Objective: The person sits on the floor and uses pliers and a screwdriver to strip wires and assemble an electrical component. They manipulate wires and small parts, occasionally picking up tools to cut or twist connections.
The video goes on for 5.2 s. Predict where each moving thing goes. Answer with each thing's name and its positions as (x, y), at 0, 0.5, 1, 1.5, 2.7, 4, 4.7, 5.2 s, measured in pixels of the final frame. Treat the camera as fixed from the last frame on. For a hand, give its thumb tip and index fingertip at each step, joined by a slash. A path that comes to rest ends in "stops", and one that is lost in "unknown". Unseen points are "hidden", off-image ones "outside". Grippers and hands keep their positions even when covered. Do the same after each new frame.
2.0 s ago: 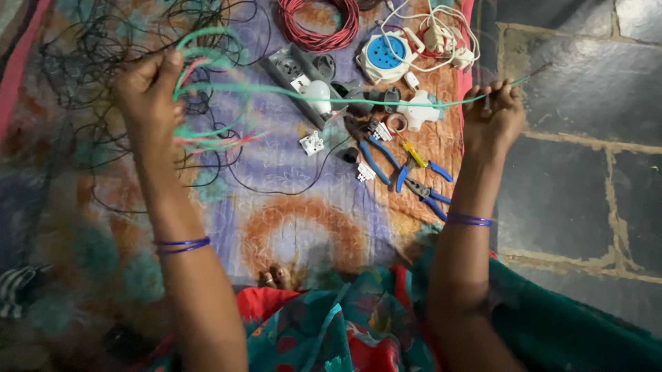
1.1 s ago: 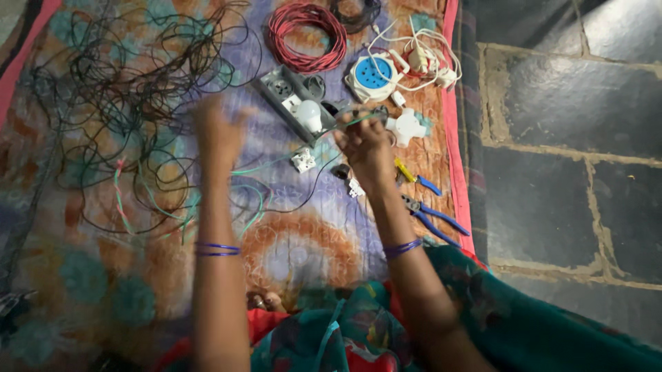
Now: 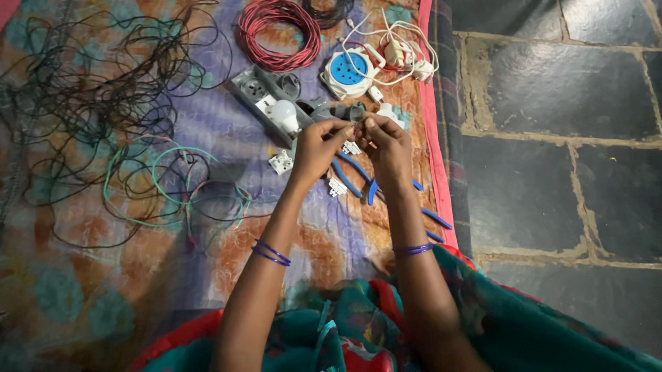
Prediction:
large pliers with light blue handles: (349, 170) (349, 170) (349, 170) (349, 170) (343, 162) (356, 148) (401, 112) (405, 115)
left hand: (350, 131)/(353, 128) (353, 123)/(357, 121) (360, 125)/(361, 124) (361, 125)/(362, 124) (345, 114)/(344, 116) (334, 89)/(341, 87) (332, 80)/(333, 85) (340, 95)/(341, 100)
right hand: (371, 119)/(363, 116) (375, 123)/(368, 117) (369, 124)/(369, 123) (416, 121)/(413, 122) (338, 196)/(346, 167) (358, 183)/(355, 177) (392, 151)/(394, 137) (414, 143)/(419, 138)

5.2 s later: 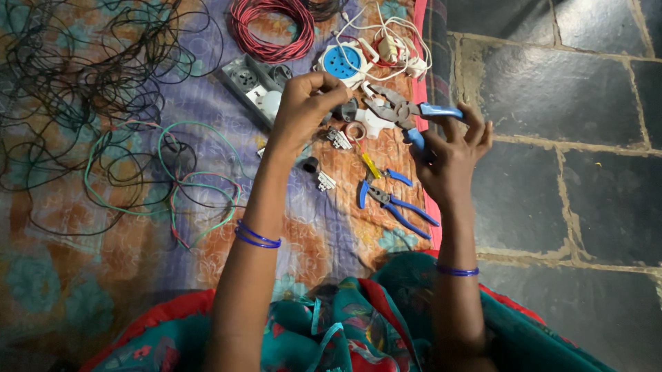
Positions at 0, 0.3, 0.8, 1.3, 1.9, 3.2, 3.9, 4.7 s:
large pliers with light blue handles: (410, 116) (405, 120) (401, 123) (397, 122) (374, 114) (422, 105) (412, 113) (396, 122)
left hand: (346, 92)/(347, 97) (349, 96)/(350, 102) (344, 100)/(344, 102) (337, 84)/(340, 88) (318, 58)/(317, 66) (341, 93)/(335, 82) (334, 95)/(332, 90) (338, 102)/(336, 96)
right hand: (415, 144)/(420, 139) (413, 145)/(418, 145) (413, 144)/(420, 137) (405, 150)/(415, 143) (383, 145)/(390, 133) (420, 136)/(432, 128) (415, 140)/(426, 134) (412, 147)/(416, 139)

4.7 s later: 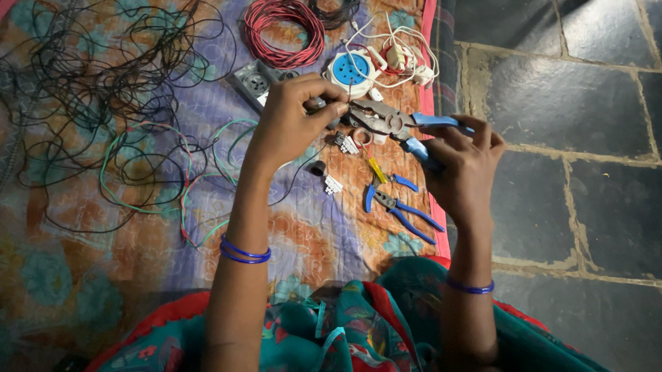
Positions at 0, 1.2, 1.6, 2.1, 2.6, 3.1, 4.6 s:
large pliers with light blue handles: (401, 127) (407, 125) (410, 124) (408, 123) (393, 145) (382, 140) (396, 118)
left hand: (345, 106)/(343, 100) (343, 108)/(345, 103) (344, 104)/(343, 101) (342, 102)/(341, 96) (337, 95)/(338, 87) (335, 80)/(336, 73) (339, 87)/(339, 82)
right hand: (417, 151)/(421, 144) (417, 142)/(432, 144) (422, 142)/(433, 144) (420, 141)/(431, 142) (400, 183)/(393, 171) (391, 180)/(383, 177) (410, 144)/(409, 140)

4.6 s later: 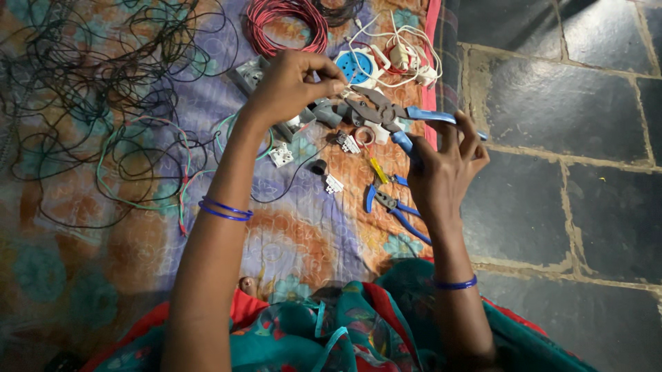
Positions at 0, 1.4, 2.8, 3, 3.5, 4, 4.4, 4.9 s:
large pliers with light blue handles: (398, 119) (384, 133) (413, 111) (407, 117) (397, 122) (398, 123) (397, 127) (377, 143)
left hand: (342, 87)/(342, 82) (335, 85)/(341, 79) (329, 83)/(328, 81) (331, 85)/(332, 84) (340, 93)/(341, 92) (339, 92)/(341, 93) (343, 92)/(342, 92) (329, 93)/(330, 84)
right hand: (411, 145)/(411, 141) (392, 168)/(390, 155) (423, 144)/(426, 136) (419, 144)/(422, 139) (411, 144)/(410, 140) (422, 144)/(412, 140) (423, 150)/(416, 145) (394, 182)/(386, 171)

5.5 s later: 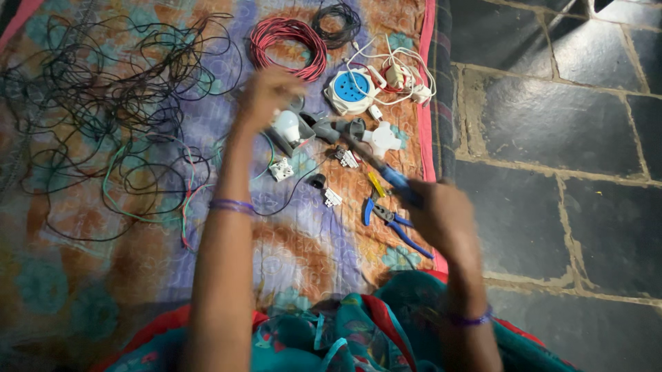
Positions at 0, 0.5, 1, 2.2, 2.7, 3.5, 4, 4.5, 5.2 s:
green and red wire: (190, 191) (190, 188) (192, 186) (194, 185) (190, 186) (216, 178) (215, 180) stops
large pliers with light blue handles: (381, 166) (418, 131) (399, 127) (395, 134) (380, 144) (392, 191) (408, 199) stops
left hand: (295, 93)/(302, 82) (305, 93)/(307, 92) (333, 105)/(334, 109) (345, 106)/(339, 114) (325, 88)/(326, 90) (356, 149)/(356, 153) (356, 156)/(357, 159) (357, 158)/(360, 155) (368, 144)/(363, 148)
right hand: (399, 194)/(407, 189) (428, 164)/(432, 152) (419, 159)/(411, 150) (416, 160)/(412, 156) (394, 181)/(390, 173) (378, 208)/(391, 211) (366, 178)/(371, 177) (372, 158)/(366, 158) (368, 161)/(366, 164)

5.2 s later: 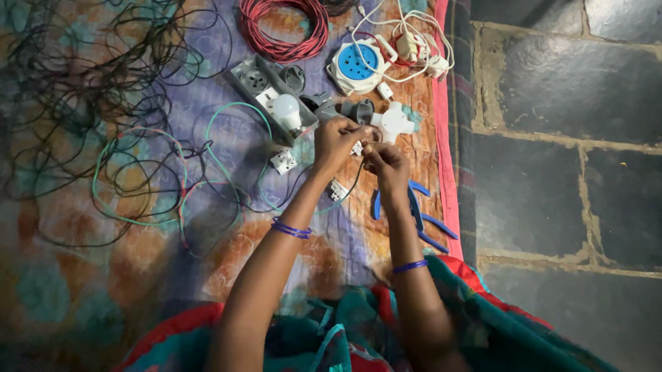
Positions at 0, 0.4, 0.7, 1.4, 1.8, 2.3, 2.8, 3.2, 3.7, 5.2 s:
left hand: (368, 129)/(362, 133) (349, 131)/(353, 120) (370, 141)/(378, 132) (369, 139)/(370, 135) (372, 139)/(376, 133) (374, 145)/(379, 138) (373, 139)/(365, 150) (379, 150)/(386, 144) (378, 145)/(370, 142) (386, 127)/(378, 137)
right hand: (368, 148)/(366, 150) (370, 160)/(367, 165) (374, 159)/(371, 163) (374, 151)/(373, 153) (375, 148)/(377, 146) (384, 150)/(382, 152) (380, 149)/(379, 145) (395, 149)/(397, 155) (382, 150)/(381, 151) (391, 143)/(392, 136)

